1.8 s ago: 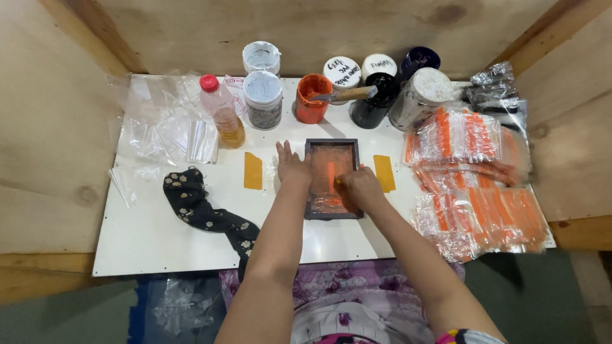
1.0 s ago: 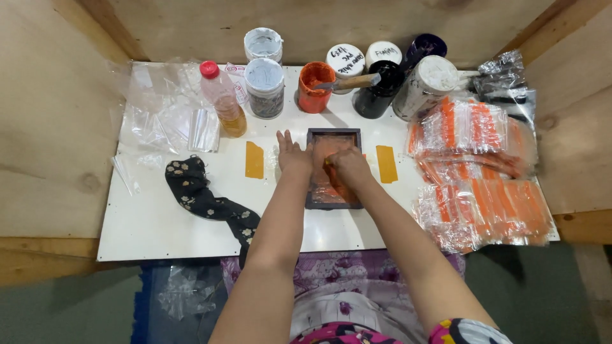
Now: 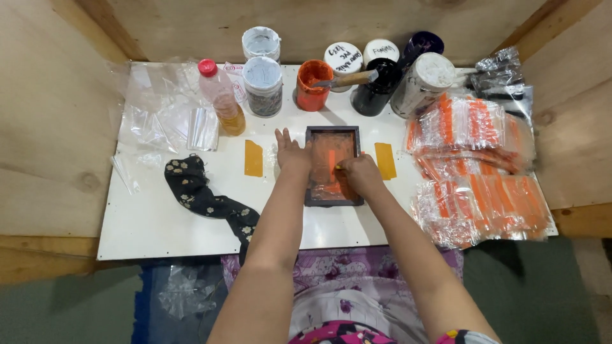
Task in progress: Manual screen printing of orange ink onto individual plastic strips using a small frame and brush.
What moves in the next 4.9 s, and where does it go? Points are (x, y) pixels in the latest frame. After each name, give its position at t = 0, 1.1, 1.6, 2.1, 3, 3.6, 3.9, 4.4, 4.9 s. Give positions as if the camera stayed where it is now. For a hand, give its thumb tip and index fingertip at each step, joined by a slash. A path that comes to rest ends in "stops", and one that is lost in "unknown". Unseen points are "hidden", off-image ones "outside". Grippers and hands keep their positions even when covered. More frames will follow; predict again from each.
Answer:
small yellow squeegee: (339, 166) (330, 196) (340, 194) (340, 192) (341, 199) (345, 195) (370, 184) (360, 186) (355, 204)
left hand: (306, 167)/(310, 143) (322, 208)/(310, 186) (322, 210)/(313, 189) (319, 209)/(313, 189) (319, 211)/(317, 194) (322, 212)/(316, 194) (326, 204)/(316, 189) (322, 195)/(312, 178) (309, 197)/(308, 182)
right hand: (340, 170)/(338, 168) (335, 199)/(332, 200) (340, 194)/(343, 200) (344, 197)/(337, 196) (343, 205)/(338, 205) (351, 201)/(348, 200) (378, 184)/(376, 178) (362, 188)/(363, 181) (363, 204)/(369, 190)

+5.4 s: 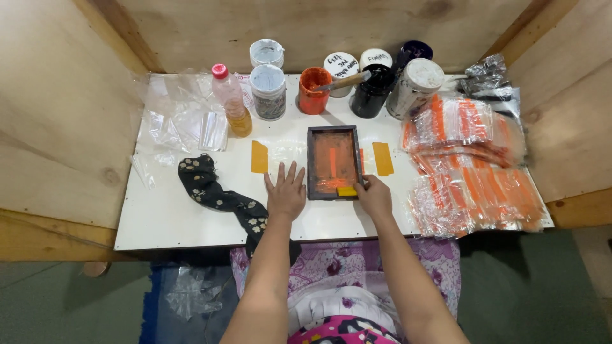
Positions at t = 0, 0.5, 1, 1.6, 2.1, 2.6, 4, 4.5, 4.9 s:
small dark screen-printing frame: (335, 162) (335, 162) (336, 161) (344, 155) (363, 148) (311, 158) stops
small yellow squeegee: (347, 191) (347, 191) (352, 190) (357, 187) (374, 182) (324, 188) stops
left hand: (304, 184)/(304, 169) (303, 184)/(301, 170) (303, 184)/(301, 170) (303, 184)/(301, 170) (300, 184)/(295, 170) (289, 186)/(285, 175) stops
right hand: (355, 185)/(363, 178) (359, 184)/(363, 179) (363, 182)/(366, 178) (365, 180)/(366, 178) (385, 176)/(388, 171) (334, 181)/(336, 176) stops

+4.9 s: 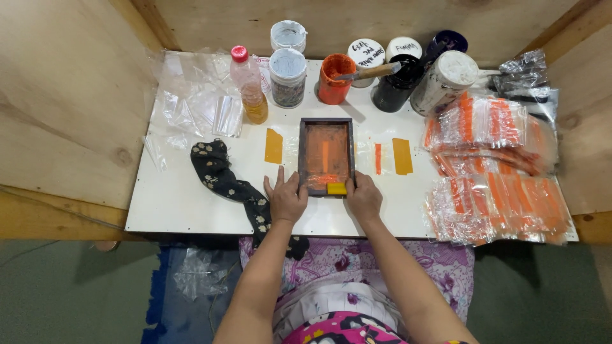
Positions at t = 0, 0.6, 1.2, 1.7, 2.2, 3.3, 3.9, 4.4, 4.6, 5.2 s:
small yellow squeegee: (337, 189) (336, 189) (330, 180) (331, 173) (333, 177) (328, 145) (332, 138) (331, 165) (328, 145) (337, 169)
left hand: (304, 186)/(300, 175) (307, 173)/(301, 161) stops
right hand: (350, 178)/(354, 176) (330, 195)/(335, 182) (335, 186)/(335, 183) (339, 175)/(340, 181) (338, 178)/(339, 183) (334, 152)/(332, 147) (337, 145)/(335, 138) (336, 168)/(333, 166) (336, 149)/(330, 146) (343, 171)/(343, 175)

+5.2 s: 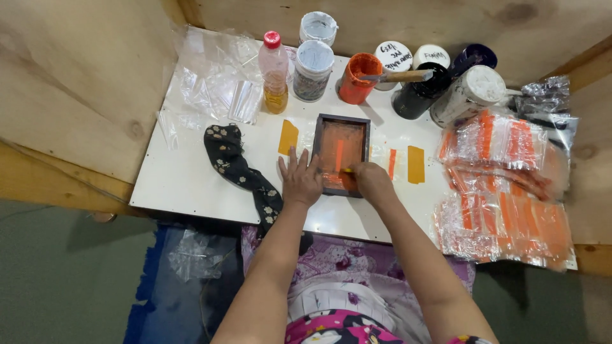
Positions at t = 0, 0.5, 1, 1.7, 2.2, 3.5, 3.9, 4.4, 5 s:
small yellow squeegee: (349, 170) (339, 177) (344, 179) (339, 139) (333, 163) (333, 153) (342, 136) (336, 130) (343, 134)
right hand: (356, 173)/(354, 176) (348, 179)/(344, 181) (344, 182)/(342, 179) (346, 143)/(341, 143) (344, 169)/(335, 167) (337, 162)/(332, 156) (344, 140)/(343, 137) (340, 133)/(335, 129) (344, 141)/(343, 137)

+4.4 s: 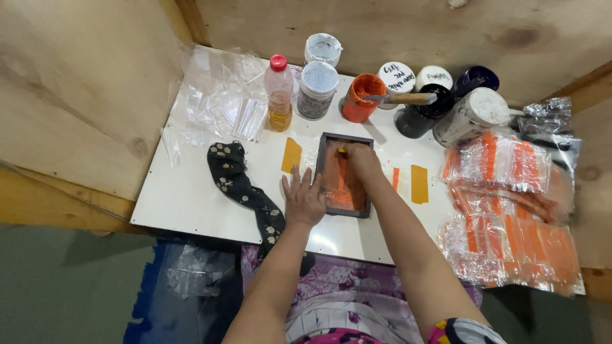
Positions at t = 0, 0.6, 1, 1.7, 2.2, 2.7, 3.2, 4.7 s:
small yellow squeegee: (343, 150) (351, 156) (353, 168) (330, 164) (344, 151) (337, 169) (333, 193) (343, 203)
left hand: (320, 194)/(321, 176) (320, 194)/(322, 177) (319, 194)/(321, 177) (321, 194)/(321, 176) (320, 194)/(322, 177) (320, 194)/(321, 176) (320, 191)/(321, 175) (307, 193)/(312, 177)
right hand: (347, 154)/(342, 149) (352, 162)/(350, 158) (360, 172)/(354, 170) (332, 172)/(329, 170) (345, 157)/(342, 152) (345, 176)/(338, 174) (344, 197)/(336, 193) (368, 203)/(371, 195)

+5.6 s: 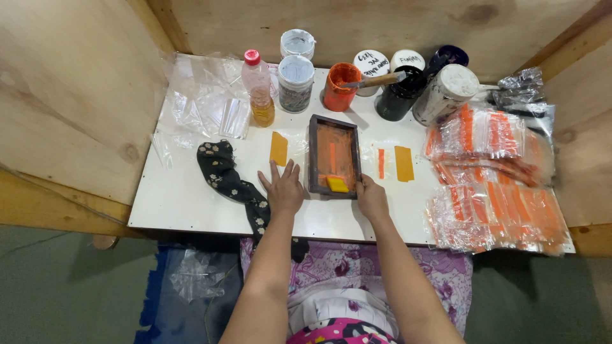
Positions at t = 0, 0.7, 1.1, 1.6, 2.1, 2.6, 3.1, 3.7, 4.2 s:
small dark screen-printing frame: (335, 157) (370, 156) (313, 155) stops
small yellow squeegee: (338, 184) (365, 183) (311, 181) (308, 183) (307, 184) (307, 183) (304, 183) (306, 170) (315, 161)
left hand: (294, 181)/(298, 166) (295, 180)/(295, 167) (291, 186)/(285, 172) (291, 187)/(284, 172) (290, 186)/(285, 174) (288, 185)/(283, 172) (291, 182)/(288, 170) stops
right hand: (360, 183)/(361, 177) (392, 185)/(396, 178) (334, 180)/(336, 171) (332, 180)/(334, 172) (330, 180)/(335, 174) (311, 192)/(316, 178) (307, 189)/(306, 184) (312, 171)/(307, 166) (320, 163)/(317, 160)

